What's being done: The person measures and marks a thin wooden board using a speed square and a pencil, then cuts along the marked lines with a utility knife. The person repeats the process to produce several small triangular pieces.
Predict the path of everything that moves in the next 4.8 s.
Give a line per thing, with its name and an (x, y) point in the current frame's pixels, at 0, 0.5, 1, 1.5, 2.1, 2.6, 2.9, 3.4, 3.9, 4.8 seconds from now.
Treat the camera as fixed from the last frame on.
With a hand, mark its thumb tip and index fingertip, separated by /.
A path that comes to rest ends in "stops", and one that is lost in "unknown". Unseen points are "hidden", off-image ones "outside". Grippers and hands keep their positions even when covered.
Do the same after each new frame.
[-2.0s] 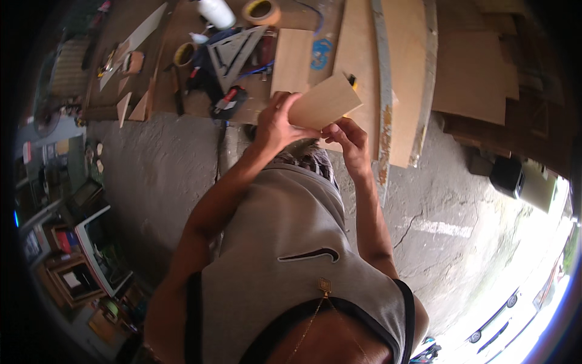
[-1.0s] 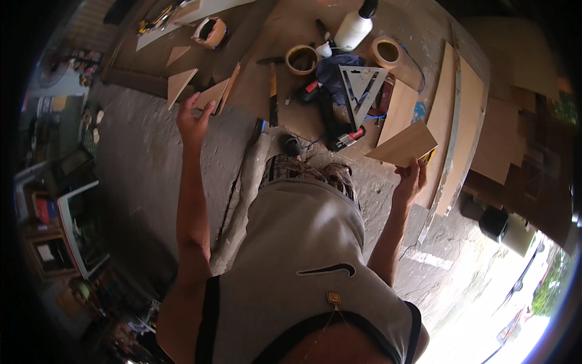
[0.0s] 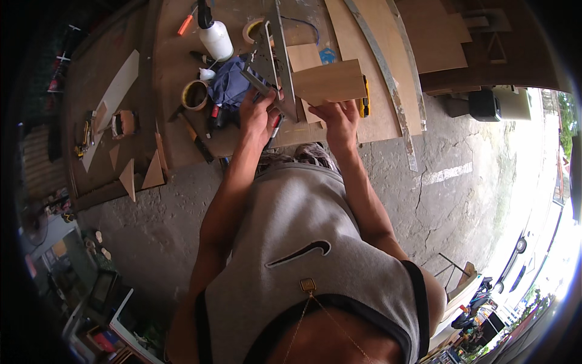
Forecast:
thin plywood piece with angled end: (329, 82) (369, 81) (386, 88) (419, 73) (399, 69) (394, 68) (390, 66) (415, 56) (402, 54) (423, 55)
metal speed square: (271, 59) (309, 50) (340, 57) (336, 83) (364, 106) (361, 110) (362, 108) (313, 74) (365, 66) (381, 56)
left hand: (271, 92)/(266, 82) (312, 76)/(294, 63) (342, 81)/(315, 64) (300, 87)/(296, 64) (339, 91)/(335, 74) (344, 91)/(335, 81) (346, 90)/(337, 86) (312, 90)/(293, 88) (366, 106)/(347, 100) (394, 100)/(359, 59)
right hand: (329, 98)/(330, 90) (363, 99)/(363, 93) (382, 103)/(375, 97) (425, 86)/(418, 79) (404, 84)/(395, 77) (400, 86)/(388, 78) (395, 87)/(383, 78) (419, 69)/(413, 64) (400, 70)/(387, 59) (408, 82)/(393, 63)

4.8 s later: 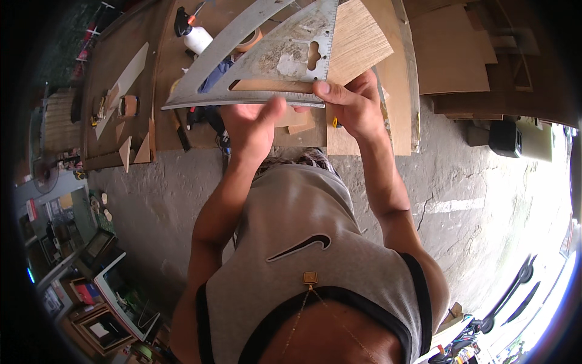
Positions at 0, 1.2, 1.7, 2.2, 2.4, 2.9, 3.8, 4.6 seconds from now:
thin plywood piece with angled end: (346, 47) (342, 51) (305, 62) (218, 93) (170, 133) (114, 173) (110, 199) (86, 155)
metal speed square: (273, 56) (255, 56) (230, 81) (176, 120) (144, 155) (105, 202) (108, 226) (81, 172)
left hand: (279, 105)/(263, 62) (239, 105)/(229, 64) (229, 122)/(218, 95) (182, 159)/(169, 138) (150, 186)/(142, 174) (113, 221)/(111, 214) (114, 237)/(115, 232) (81, 187)/(84, 181)
right hand: (317, 83)/(309, 62) (317, 72)/(306, 63) (285, 87)/(274, 87) (207, 125)/(205, 126) (198, 150)/(197, 145) (198, 121)/(199, 116) (170, 92)/(171, 89) (101, 149)/(101, 142)

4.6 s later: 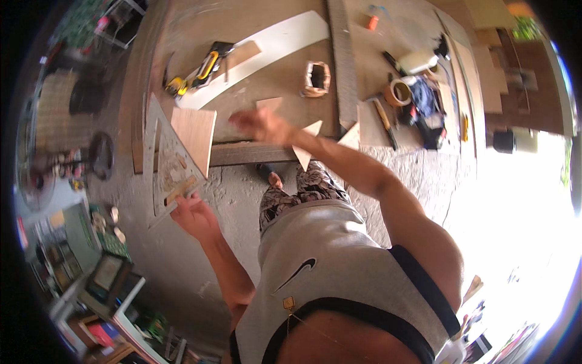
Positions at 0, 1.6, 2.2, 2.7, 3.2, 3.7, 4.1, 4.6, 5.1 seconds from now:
thin plywood piece with angled end: (191, 136) (296, 84) (305, 61) (306, 67) (295, 56) (293, 54) (295, 59) (303, 60) (285, 53)
metal speed square: (169, 168) (209, 96) (209, 90) (215, 86) (201, 82) (199, 83) (201, 87) (205, 94) (188, 95)
red-capped marking pencil: hidden (396, 126) (378, 168) (416, 122) (359, 217) (353, 185) (361, 182) (360, 177) (351, 158)
left hand: (176, 199)/(173, 186) (198, 165)/(172, 122) (203, 156)/(173, 113) (201, 146)/(174, 104) (194, 145)/(168, 109) (196, 151)/(167, 109) (192, 151)/(170, 110) (208, 165)/(168, 110) (186, 164)/(168, 125)
right hand: (239, 128)/(232, 118) (334, 64)/(368, 74) (307, 115)/(335, 128) (351, 62)/(384, 77) (303, 180)/(328, 191) (302, 147)/(321, 152) (294, 170)/(329, 174) (298, 160)/(325, 160) (286, 155)/(319, 155)

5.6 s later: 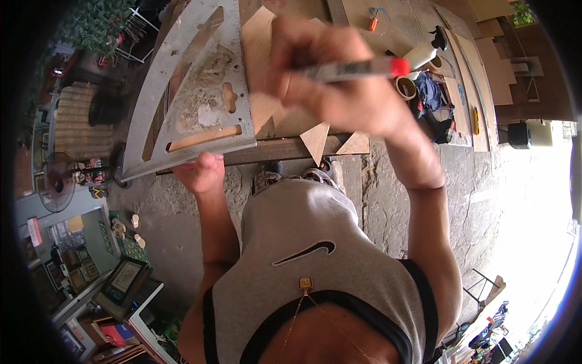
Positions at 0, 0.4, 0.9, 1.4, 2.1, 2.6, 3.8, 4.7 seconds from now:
thin plywood piece with angled end: (259, 64) (265, 57) (223, 56) (204, 42) (258, 61) (275, 69) (306, 95) (468, 167)
metal speed square: (195, 100) (197, 101) (173, 76) (172, 62) (202, 76) (218, 71) (278, 92) (469, 143)
red-capped marking pencil: (341, 70) (318, 109) (268, 164) (262, 153) (273, 166) (261, 170) hidden hidden
left hand: (203, 162)/(190, 135) (197, 158)/(173, 124) (144, 123)/(176, 96) (139, 100)/(186, 77) (176, 125)/(199, 112) (202, 106)/(209, 123) (269, 98)/(267, 110) (460, 146)/(458, 133)
right hand: (265, 85)/(285, 79) (254, 90)/(285, 91) (244, 170)/(249, 158) (236, 153)/(232, 144) (242, 169)/(232, 172) (232, 152)/(221, 156) (496, 354)/outside (484, 176)/(476, 169)

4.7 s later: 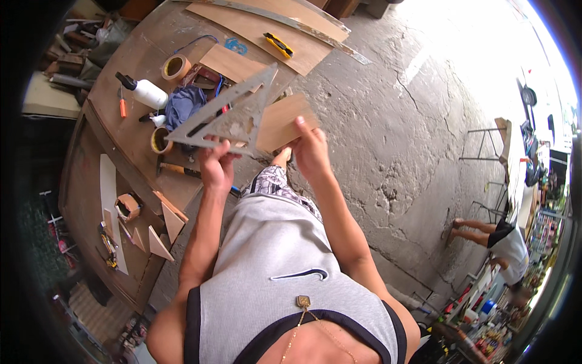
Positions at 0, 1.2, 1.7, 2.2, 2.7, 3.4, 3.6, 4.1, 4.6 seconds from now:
thin plywood piece with angled end: (284, 123) (302, 50) (310, 51) stops
metal speed square: (235, 116) (204, 69) stops
long rusty metal ruler: (286, 20) (286, 31) (277, 51) (283, 58) (286, 65) (292, 63) (293, 63) (294, 64) (292, 68)
yellow and black utility knife: (278, 45) (278, 45) (257, 49) (247, 49) stops
left hand: (219, 143)/(215, 126) (299, 70)/(282, 58) (259, 61)/(249, 49) (280, 45)/(260, 47) (282, 44)/(259, 38) (308, 60)/(287, 58) (309, 60)/(288, 58) (305, 56)/(283, 55) (293, 51)/(273, 51)
right hand: (300, 117)/(288, 118) (346, 62)/(341, 47) (329, 86)/(325, 69) (330, 97)/(331, 82) (314, 87)/(317, 71) (319, 87)/(322, 72) (320, 87)/(322, 73) (321, 87)/(322, 73) (322, 86)/(322, 68)

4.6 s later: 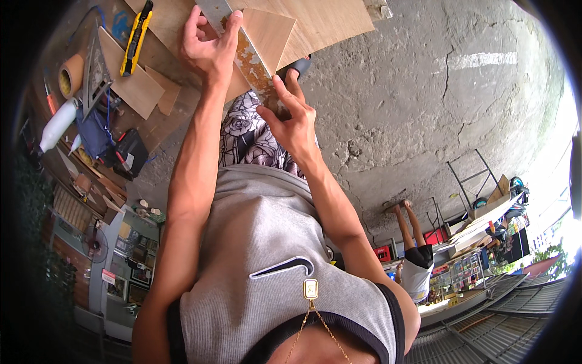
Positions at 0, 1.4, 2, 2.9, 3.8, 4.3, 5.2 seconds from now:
long rusty metal ruler: (236, 41) (237, 47) (237, 49) (240, 44) (221, 2) (256, 47) (260, 53)
yellow and black utility knife: (136, 39) (136, 39) (136, 39) (136, 39) (132, 20) outside (268, 34)
left hand: (240, 15)/(201, 10) (236, 16)/(199, 12) (233, 16)/(197, 12) (240, 35)/(203, 10) (256, 40)/(240, 18) (260, 66)/(232, 16) (262, 70)/(234, 19)
right hand: (261, 110)/(277, 75) (261, 112)/(276, 76) (260, 113)/(273, 76) (257, 111)/(274, 76) (137, 47)/(142, 33) outside (281, 56)/(278, 24)

